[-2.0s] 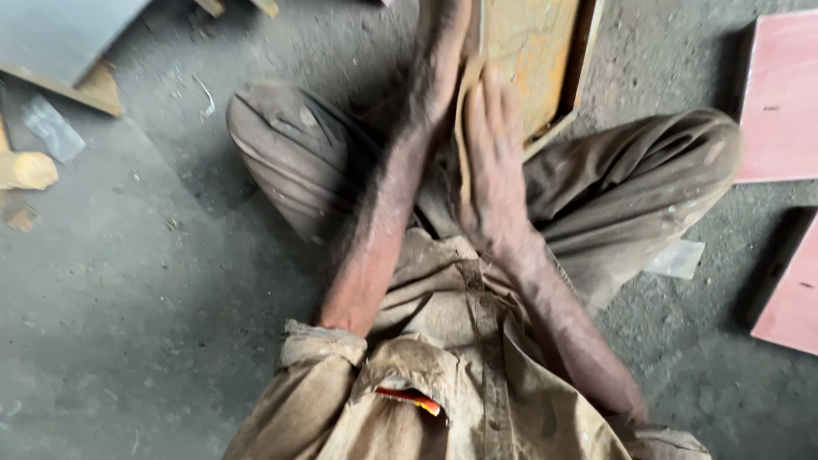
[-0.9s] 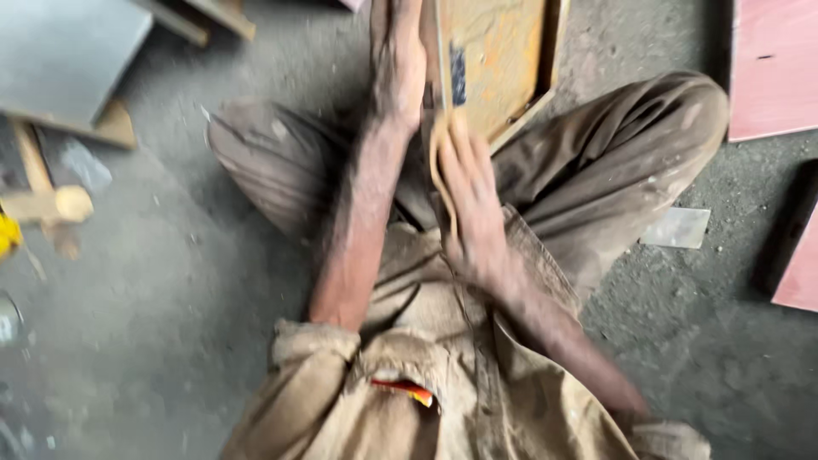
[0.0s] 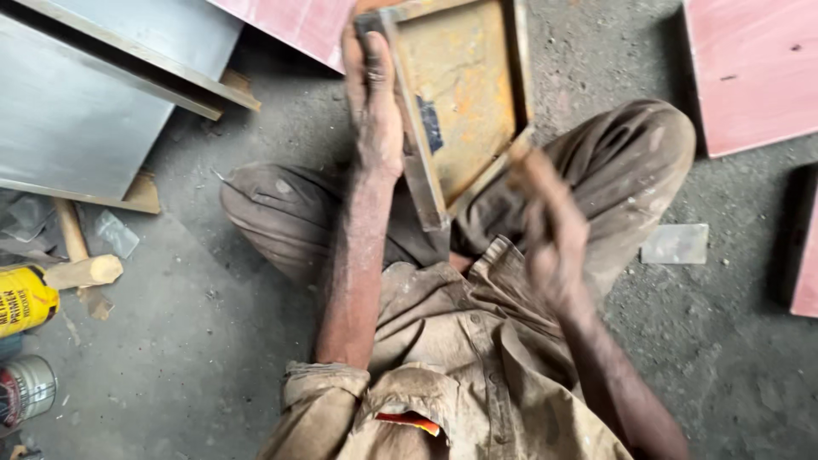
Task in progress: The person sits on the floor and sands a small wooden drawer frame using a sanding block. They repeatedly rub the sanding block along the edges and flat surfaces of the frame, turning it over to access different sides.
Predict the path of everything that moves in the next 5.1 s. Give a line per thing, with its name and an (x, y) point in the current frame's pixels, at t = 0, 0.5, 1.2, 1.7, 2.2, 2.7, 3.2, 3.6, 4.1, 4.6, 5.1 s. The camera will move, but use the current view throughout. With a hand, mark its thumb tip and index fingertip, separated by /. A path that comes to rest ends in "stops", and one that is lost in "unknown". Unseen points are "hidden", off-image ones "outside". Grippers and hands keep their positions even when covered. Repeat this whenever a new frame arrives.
shallow rusty drawer frame: (455, 96) (419, 117) (436, 127) (450, 122) (441, 127) (439, 132) (437, 132) (436, 133) stops
brown sandpaper piece: (520, 153) (518, 69) (428, 61) (387, 81) (465, 31) (395, 94) (444, 41) (479, 57) (517, 73) (511, 67) (487, 45)
left hand: (375, 58)/(370, 19) (341, 87)/(322, 67) (360, 114)/(358, 91) (353, 113)/(370, 90) (343, 120)/(360, 91) (338, 127)/(357, 102) (333, 125)/(353, 99) (354, 122)/(351, 100) (364, 127)/(348, 103) stops
right hand: (529, 190)/(516, 153) (525, 83)/(528, 48) (437, 98)/(424, 64) (421, 109)/(404, 80) (455, 65)/(434, 49) (440, 103)/(417, 85) (428, 92)/(412, 63) (492, 59)/(477, 50) (521, 109)/(522, 74) (513, 102)/(505, 74) (504, 91)/(491, 63)

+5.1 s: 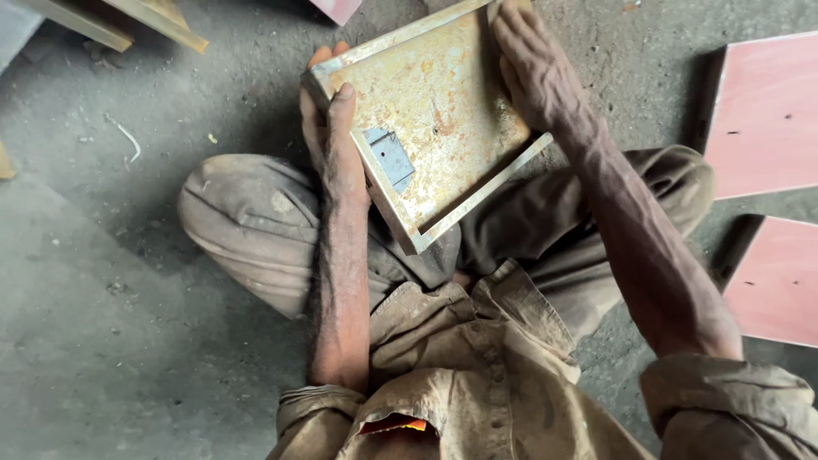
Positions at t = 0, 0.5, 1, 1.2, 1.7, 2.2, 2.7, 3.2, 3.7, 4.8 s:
shallow rusty drawer frame: (432, 115) (427, 117) (426, 117) (429, 117) (430, 112) (462, 107) (620, 129) (647, 141) (644, 150) (641, 140)
brown sandpaper piece: (504, 13) (524, 35) (543, 55) (555, 59) (589, 71) (626, 85) hidden hidden hidden hidden
left hand: (348, 96)/(323, 52) (341, 97)/(318, 52) (345, 97)/(322, 55) (348, 99)/(323, 58) (347, 92)/(326, 53) (400, 90)/(349, 33) (573, 175)/(600, 106) (585, 192)/(655, 128) (586, 203)/(654, 125) (602, 188)/(632, 108)
right hand: (509, 74)/(502, 36) (512, 69)/(506, 28) (526, 86)/(528, 47) (513, 53)/(510, 23) (520, 55)/(521, 38) (622, 128)/(603, 101) (520, 213)/(505, 190) (488, 230)/(490, 195) (490, 202)/(487, 189) (547, 159)/(547, 146)

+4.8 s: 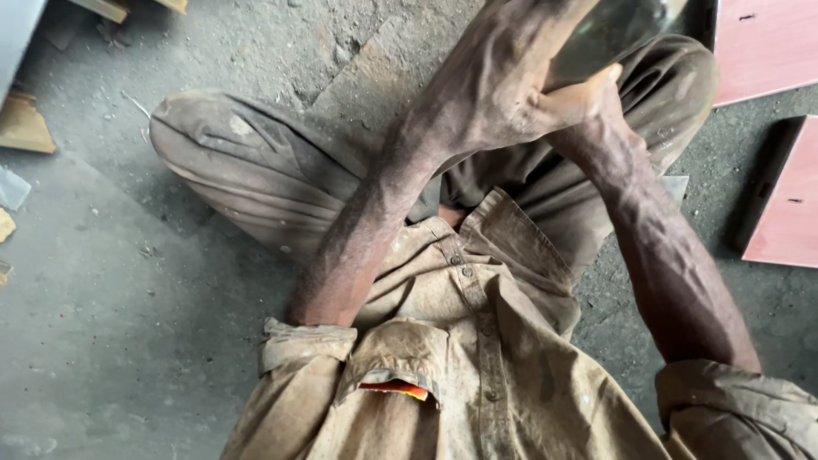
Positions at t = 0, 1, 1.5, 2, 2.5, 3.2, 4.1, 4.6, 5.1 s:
shallow rusty drawer frame: (620, 28) (648, 22) (604, 12) (561, 2) outside hidden hidden hidden hidden
left hand: (590, 98)/outside (632, 95)/outside unknown
right hand: (546, 94)/(546, 81) (562, 79)/(563, 60) (581, 99)/(599, 92) (665, 35)/(656, 32) outside unknown

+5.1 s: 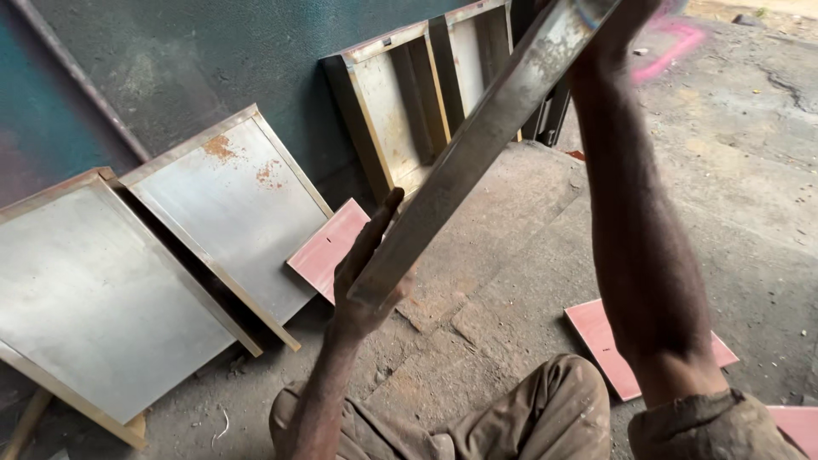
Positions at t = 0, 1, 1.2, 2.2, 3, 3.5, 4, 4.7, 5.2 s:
shallow rusty drawer frame: (479, 141) (433, 283) (441, 292) (436, 297) (434, 312) (438, 318) (439, 325) (435, 332) (438, 333)
brown sandpaper piece: hidden (482, 318) (485, 328) (484, 287) hidden hidden hidden (449, 315) (453, 316)
left hand: (418, 268)/(386, 208) (431, 352)/(396, 301) (437, 359)/(407, 314) (428, 381)/(405, 318) (420, 385)/(410, 325) (430, 386)/(412, 332) (437, 382)/(414, 340) (432, 397)/(409, 355) (434, 404)/(410, 358)
right hand: outside (476, 292)/(471, 264) (468, 306)/(475, 285) (486, 276)/(486, 271) (464, 291)/(465, 296) (458, 291)/(460, 299) (456, 302)/(456, 308) (460, 314)/(455, 313) (460, 321)/(458, 306)

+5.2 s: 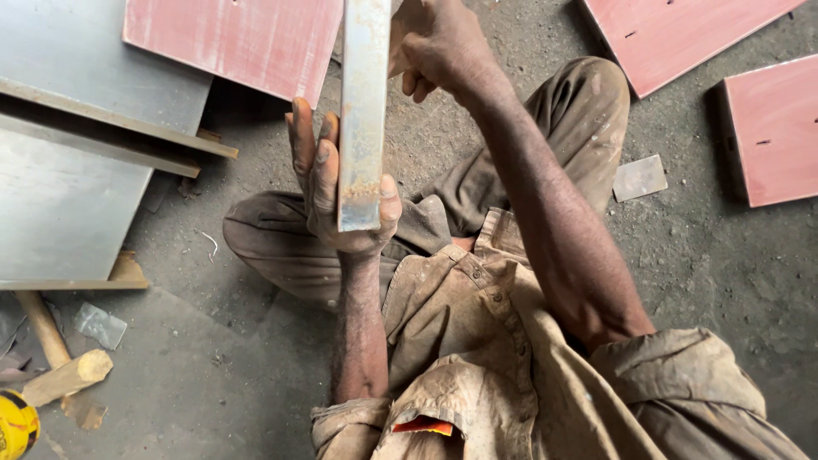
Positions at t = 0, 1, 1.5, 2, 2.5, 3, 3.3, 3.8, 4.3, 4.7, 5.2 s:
shallow rusty drawer frame: (366, 83) (330, 93) (352, 74) (377, 102) (366, 107) (361, 108) (359, 107) (361, 108) (365, 112) stops
brown sandpaper piece: (404, 38) (475, 29) (544, 22) (532, 66) (462, 70) (372, 68) (338, 82) (342, 91) (454, 64) (426, 49) (390, 30)
left hand: (389, 192)/(329, 142) (355, 180)/(286, 145) (309, 130)/(265, 84) (315, 100)/(309, 105) (299, 104)/(292, 110) (290, 111)/(297, 120) (286, 110)/(297, 126) (290, 115)/(299, 129) (293, 116)/(297, 137) (294, 118)/(295, 136) (291, 119)/(290, 136)
right hand: (415, 45)/(409, 18) (501, 28)/outside (557, 36)/(559, 7) (550, 64)/(546, 35) (471, 79)/(467, 47) (359, 93)/(368, 64) (335, 92)/(336, 78) (359, 107)/(347, 84) (456, 80)/(449, 80) (405, 55)/(398, 36) (409, 62)/(402, 35)

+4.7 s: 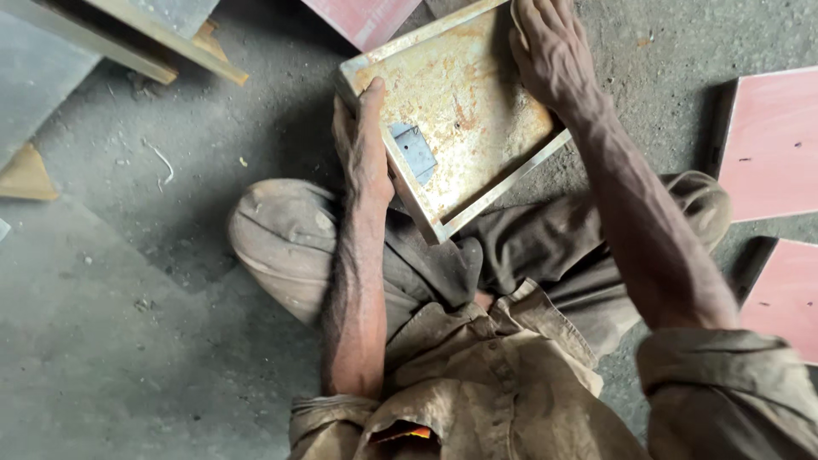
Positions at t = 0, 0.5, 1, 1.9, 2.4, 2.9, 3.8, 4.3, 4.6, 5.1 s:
shallow rusty drawer frame: (455, 112) (455, 111) (459, 118) (550, 140) (654, 171) (632, 159) (649, 172) (690, 190) (704, 208) (687, 194)
brown sandpaper piece: (553, 54) (527, 6) outside (570, 179) hidden hidden (605, 132) (592, 151) (623, 123) (616, 140)
left hand: (374, 85)/(347, 83) (371, 86)/(342, 81) (364, 84)/(355, 74) (528, 166)/(515, 99) (612, 208)/(647, 135) (597, 177)/(593, 93) (598, 213)/(584, 93) (638, 250)/(627, 145) (642, 275)/(637, 165) (646, 255)/(623, 157)
right hand: (525, 46)/(527, 13) (528, 61)/(536, 20) (501, 33)/outside (598, 208)/(564, 172) (519, 235)/(503, 209) (550, 206)/(526, 179) (631, 142)/(624, 119) (640, 120)/(632, 90) (652, 103)/(638, 82) (645, 123)/(629, 100)

